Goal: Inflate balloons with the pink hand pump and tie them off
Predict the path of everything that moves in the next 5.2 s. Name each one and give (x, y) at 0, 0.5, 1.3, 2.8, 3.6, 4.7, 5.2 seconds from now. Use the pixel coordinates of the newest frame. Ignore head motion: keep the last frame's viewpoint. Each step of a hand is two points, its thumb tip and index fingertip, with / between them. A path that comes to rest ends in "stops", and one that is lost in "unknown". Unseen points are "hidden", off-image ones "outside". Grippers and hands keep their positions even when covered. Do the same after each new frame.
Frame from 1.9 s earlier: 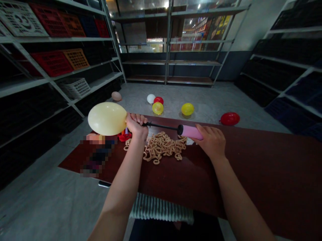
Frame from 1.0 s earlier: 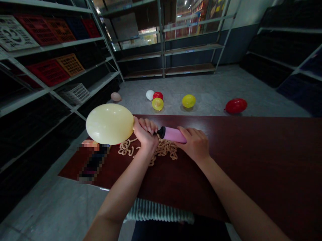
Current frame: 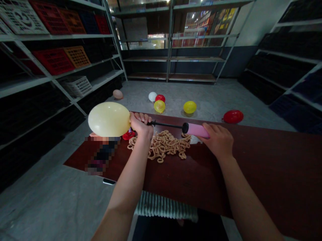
pale yellow balloon: (109, 119) (118, 116) (120, 114) (133, 112) (109, 118) (131, 117) (120, 117)
pink hand pump: (193, 129) (188, 132) (182, 132) (180, 134) (188, 132) (181, 134) (179, 132)
left hand: (134, 110)/(138, 121) (140, 109)/(146, 123) (143, 107)/(151, 122) (156, 113)/(159, 125) (134, 109)/(138, 120) (155, 110)/(159, 125) (143, 108)/(152, 122)
right hand: (198, 134)/(203, 125) (191, 137)/(195, 129) (186, 138)/(190, 128) (183, 142)/(190, 132) (192, 137)/(198, 127) (183, 142)/(188, 132) (181, 140)/(188, 130)

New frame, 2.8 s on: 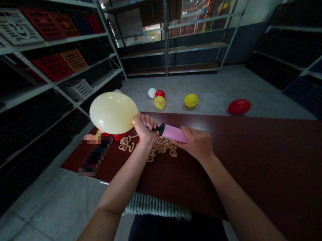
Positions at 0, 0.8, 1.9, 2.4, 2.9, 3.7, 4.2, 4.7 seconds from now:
pale yellow balloon: (114, 113) (95, 121) (112, 119) (102, 119) (91, 123) (112, 117) (108, 118) (90, 124)
pink hand pump: (169, 132) (177, 129) (170, 133) (168, 131) (181, 128) (170, 132) (170, 130) (179, 128)
left hand: (141, 112)/(144, 125) (120, 110)/(125, 121) (138, 109)/(145, 124) (126, 108)/(137, 121) (117, 109)/(124, 120) (141, 111)/(146, 125) (132, 108)/(139, 121) (113, 109)/(123, 120)
right hand: (174, 140)/(181, 129) (184, 134)/(190, 123) (173, 140)/(180, 129) (172, 138)/(179, 126) (187, 133)/(194, 121) (174, 140)/(180, 129) (174, 138)/(180, 126) (185, 134)/(192, 121)

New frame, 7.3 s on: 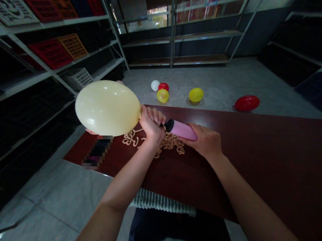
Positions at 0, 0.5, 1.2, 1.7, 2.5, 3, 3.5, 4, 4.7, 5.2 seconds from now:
pale yellow balloon: (108, 108) (100, 110) (94, 117) (95, 107) (94, 113) (84, 116) (77, 108) (105, 110) (85, 116) (79, 118)
pink hand pump: (178, 129) (178, 126) (191, 124) (179, 128) (183, 125) (193, 122) (181, 127) (175, 126) (194, 123) (185, 125)
left hand: (139, 102)/(150, 119) (132, 99)/(143, 116) (119, 102)/(130, 114) (133, 99)/(143, 118) (126, 99)/(136, 115) (114, 98)/(127, 114) (120, 97)/(134, 116) (136, 100)/(147, 117) (121, 102)/(131, 114) (113, 100)/(124, 114)
right hand: (179, 136)/(188, 125) (181, 135)/(189, 121) (196, 129)/(204, 119) (181, 136)/(189, 124) (187, 131)/(194, 119) (198, 129)/(205, 116) (182, 135)/(191, 123) (179, 136)/(186, 123) (200, 128)/(207, 115) (190, 131)/(198, 119)

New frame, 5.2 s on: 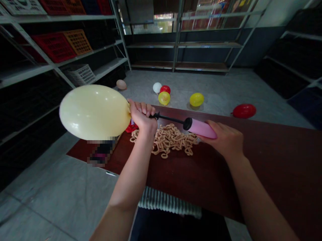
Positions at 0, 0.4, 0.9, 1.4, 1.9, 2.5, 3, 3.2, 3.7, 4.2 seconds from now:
pale yellow balloon: (95, 112) (117, 105) (112, 105) (105, 103) (63, 105) (126, 109) (109, 117) (90, 115) (72, 97) (131, 115)
pink hand pump: (196, 127) (188, 129) (186, 126) (205, 131) (201, 145) (197, 144) (192, 144) (192, 144) (199, 140) (197, 137)
left hand: (129, 97)/(138, 111) (150, 99)/(161, 118) (145, 98)/(154, 114) (139, 95)/(148, 108) (126, 92)/(142, 113) (165, 109)/(172, 126) (148, 110)/(152, 125) (135, 106)/(140, 121) (134, 86)/(147, 106) (168, 105)/(174, 120)
right hand: (199, 133)/(206, 123) (188, 137)/(196, 126) (188, 135)/(195, 122) (206, 137)/(213, 125) (199, 149)/(209, 137) (196, 150)/(204, 140) (195, 152)/(203, 140) (194, 151)/(202, 139) (194, 144)/(204, 133) (196, 144)/(205, 134)

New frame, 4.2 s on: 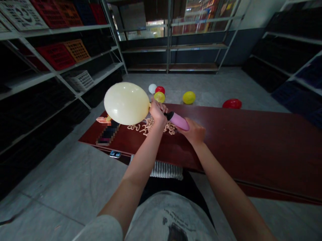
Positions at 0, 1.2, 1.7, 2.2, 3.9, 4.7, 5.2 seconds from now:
pale yellow balloon: (127, 104) (77, 73) (140, 65) (116, 92) (115, 88) (60, 63) (129, 79)
pink hand pump: (176, 119) (177, 120) (183, 115) (174, 119) (177, 115) (179, 115) (182, 114)
left hand: (153, 96)/(158, 107) (120, 75)/(128, 90) (167, 82)/(170, 97) (148, 95)/(151, 105) (153, 92)/(156, 104) (121, 71)/(132, 89) (164, 84)/(168, 98)
right hand: (177, 126)/(185, 119) (176, 128)/(181, 120) (180, 123)/(187, 119) (176, 127)/(181, 118) (182, 120)/(185, 113) stops

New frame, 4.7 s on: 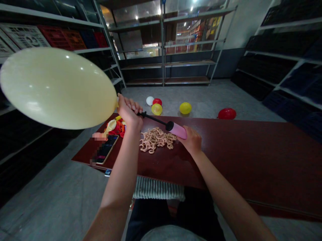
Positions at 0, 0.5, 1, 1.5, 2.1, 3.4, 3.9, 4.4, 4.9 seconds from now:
pale yellow balloon: (59, 88) (126, 97) (101, 121) (54, 109) (129, 77) (56, 69) (131, 89) (106, 114) (70, 117)
pink hand pump: (176, 129) (178, 128) (168, 130) (169, 130) (178, 125) (172, 128) (176, 125) (168, 130) (165, 133)
left hand: (118, 91)/(128, 107) (159, 101)/(163, 113) (134, 111)/(137, 122) (109, 98)/(116, 113) (160, 94)/(163, 107) (112, 84)/(122, 103) (159, 98)/(162, 109) (140, 107)/(145, 118) (115, 111)/(119, 121)
right hand: (178, 134)/(181, 127) (179, 134)/(183, 128) (173, 136)/(177, 129) (173, 136)/(176, 128) (178, 132)/(182, 126) (173, 136)/(177, 128) (177, 133)/(181, 127) (173, 136)/(176, 129) (173, 138)/(174, 130)

